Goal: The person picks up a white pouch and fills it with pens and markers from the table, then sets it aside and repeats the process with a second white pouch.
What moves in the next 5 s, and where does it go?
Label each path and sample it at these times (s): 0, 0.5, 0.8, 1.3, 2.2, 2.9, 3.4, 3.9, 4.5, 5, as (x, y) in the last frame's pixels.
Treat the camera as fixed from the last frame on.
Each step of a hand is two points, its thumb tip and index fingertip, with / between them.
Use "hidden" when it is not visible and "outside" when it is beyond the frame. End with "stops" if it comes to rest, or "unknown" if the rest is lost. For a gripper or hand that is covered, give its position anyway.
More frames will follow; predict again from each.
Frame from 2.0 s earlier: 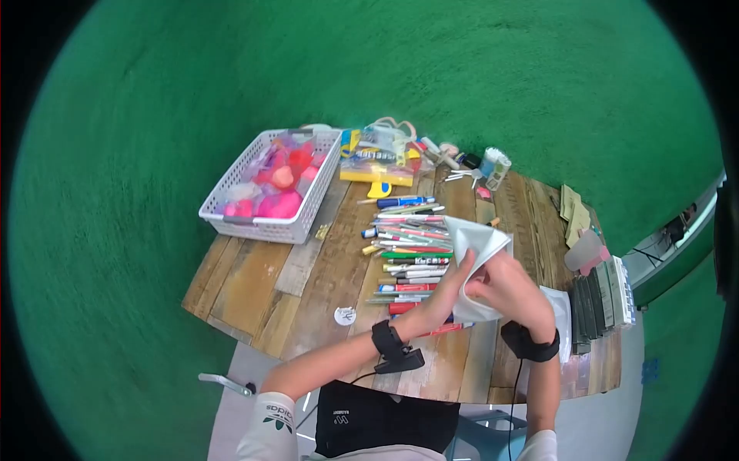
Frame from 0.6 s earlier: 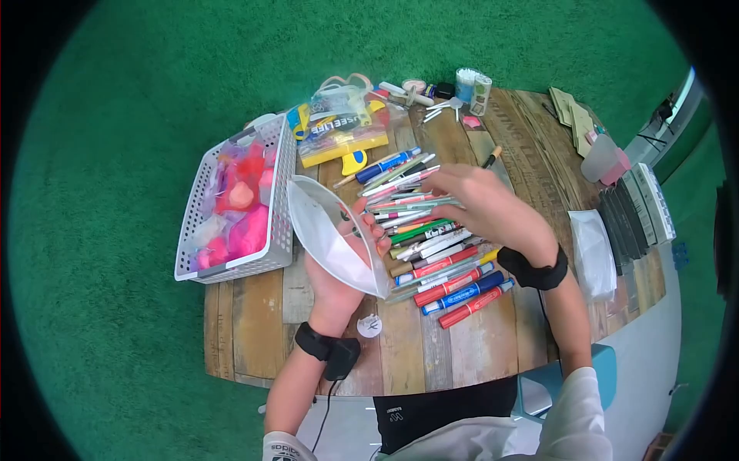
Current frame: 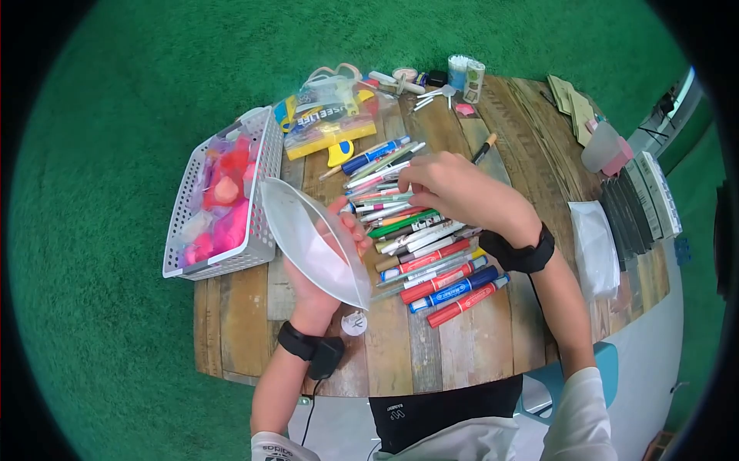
bunch of thin pens: (387, 198) (387, 198) (387, 198) (417, 187) (443, 138) (466, 172) (464, 174) (457, 169) (502, 119) (503, 132)
right hand: (418, 196)/(407, 181) (456, 169)/(456, 165) (464, 181)/(463, 174) (446, 199)/(455, 189) (461, 101)/(466, 111) (462, 187)/(457, 176) (462, 195)/(460, 184) (460, 188)/(461, 180) (522, 70)/(508, 81) (512, 69)/(491, 85)

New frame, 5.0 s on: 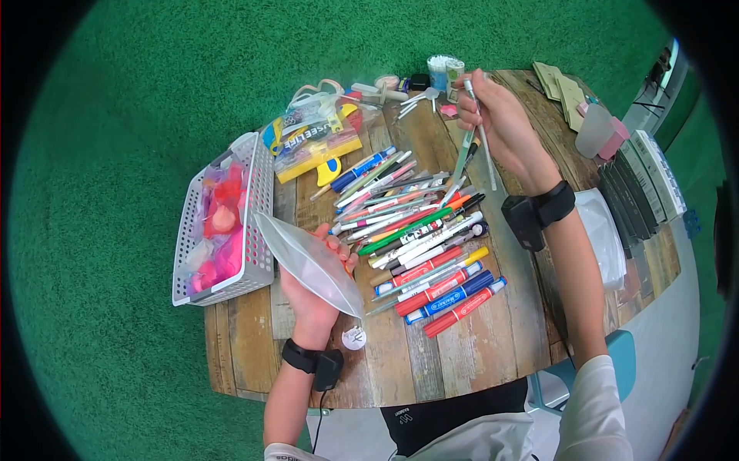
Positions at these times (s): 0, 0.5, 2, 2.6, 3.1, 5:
bunch of thin pens: (473, 136) (443, 156) (461, 111) (450, 126) (429, 182) (439, 172)
right hand: (481, 65)/(462, 85) (430, 184)/(436, 172) (438, 107)/(443, 107) (437, 130)/(444, 127) (424, 198)/(426, 187) (435, 188)/(435, 177)

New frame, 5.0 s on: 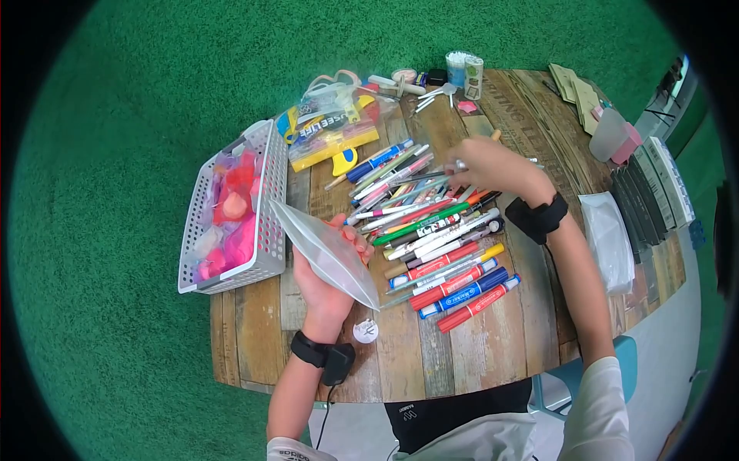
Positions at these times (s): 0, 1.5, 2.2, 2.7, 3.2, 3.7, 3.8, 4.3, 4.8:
bunch of thin pens: (458, 166) (523, 101) (487, 119) (445, 180) (466, 126) (494, 102) (504, 97) (525, 100) (499, 105)
right hand: (454, 182)/(454, 171) (500, 86)/(510, 100) (472, 123)/(480, 130) (447, 207)/(453, 191) (442, 147)/(445, 147) (478, 89)/(479, 101) (483, 86)/(484, 98) (499, 86)/(509, 107) (478, 110)/(485, 121)

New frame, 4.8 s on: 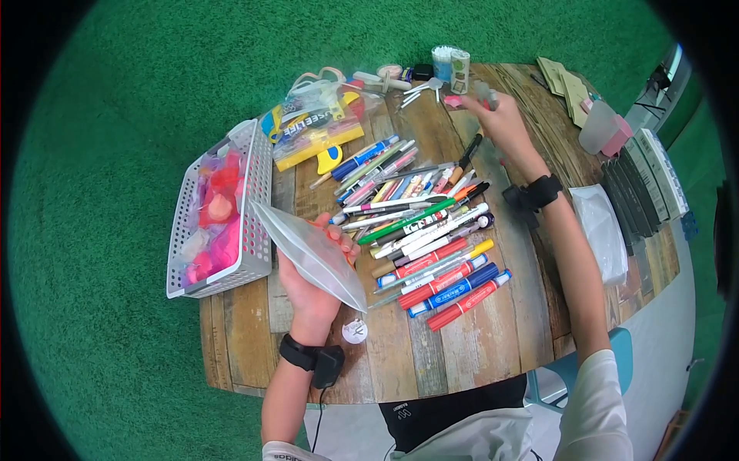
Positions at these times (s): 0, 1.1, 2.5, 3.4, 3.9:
bunch of thin pens: (486, 98) (432, 174) (487, 91) (522, 87) (557, 151)
left hand: (290, 235)/(326, 214) (288, 235)/(325, 213) (286, 234)/(326, 213) (289, 235)/(326, 213) (275, 234)/(322, 211)
right hand: (465, 103)/(472, 114) (431, 198)/(447, 189) (458, 83)/(463, 97) (499, 70)/(503, 91) (544, 114)/(551, 131)

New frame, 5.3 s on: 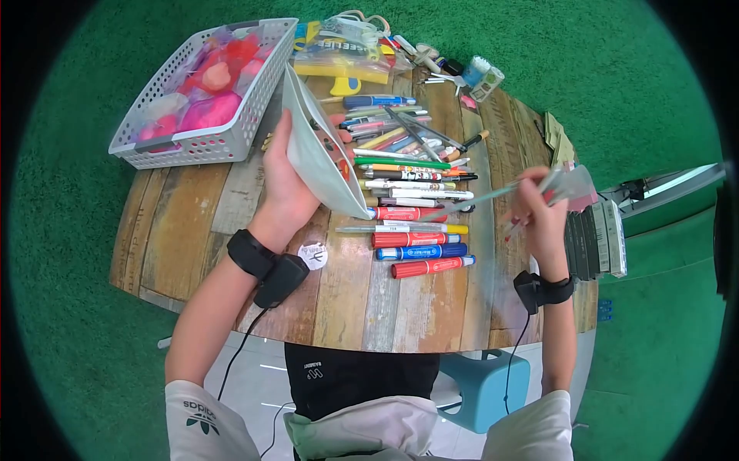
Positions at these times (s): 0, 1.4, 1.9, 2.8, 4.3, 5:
bunch of thin pens: (545, 191) (446, 231) (520, 191) (495, 281) (519, 204) (456, 176)
thick red marker: (432, 266) (432, 266) (432, 266) (431, 309) (434, 269) (434, 269)
right hand: (517, 185)/(515, 184) (441, 245)/(442, 216) (486, 201)/(487, 189) (462, 291)/(489, 275) (505, 188)/(506, 194) (453, 188)/(451, 170)

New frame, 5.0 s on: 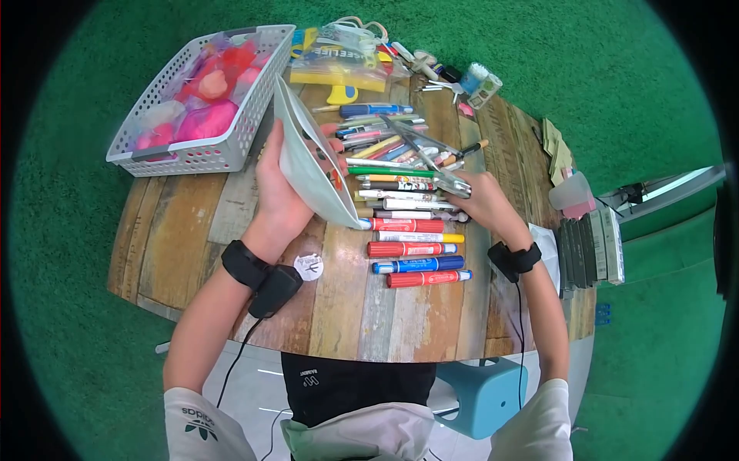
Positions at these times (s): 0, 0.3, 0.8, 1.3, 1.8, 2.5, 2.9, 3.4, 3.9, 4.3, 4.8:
bunch of thin pens: (453, 186) (448, 186) (433, 159) (447, 145) (472, 129) (445, 141) (439, 156) (452, 167) (409, 152) (415, 147) (418, 148)
left hand: (277, 121)/(334, 127) (277, 119)/(331, 124) (283, 123)/(336, 129) (290, 127)/(335, 131) (299, 134)/(337, 133) unknown
right hand: (449, 198)/(447, 180) (445, 201)/(443, 184) (430, 179)/(427, 156) (441, 162)/(443, 147) (457, 146)/(462, 139) (443, 155)/(444, 143) (443, 168)/(436, 154) (460, 180)/(448, 166) (419, 161)/(410, 143) (424, 160)/(423, 143) (428, 162)/(422, 143)

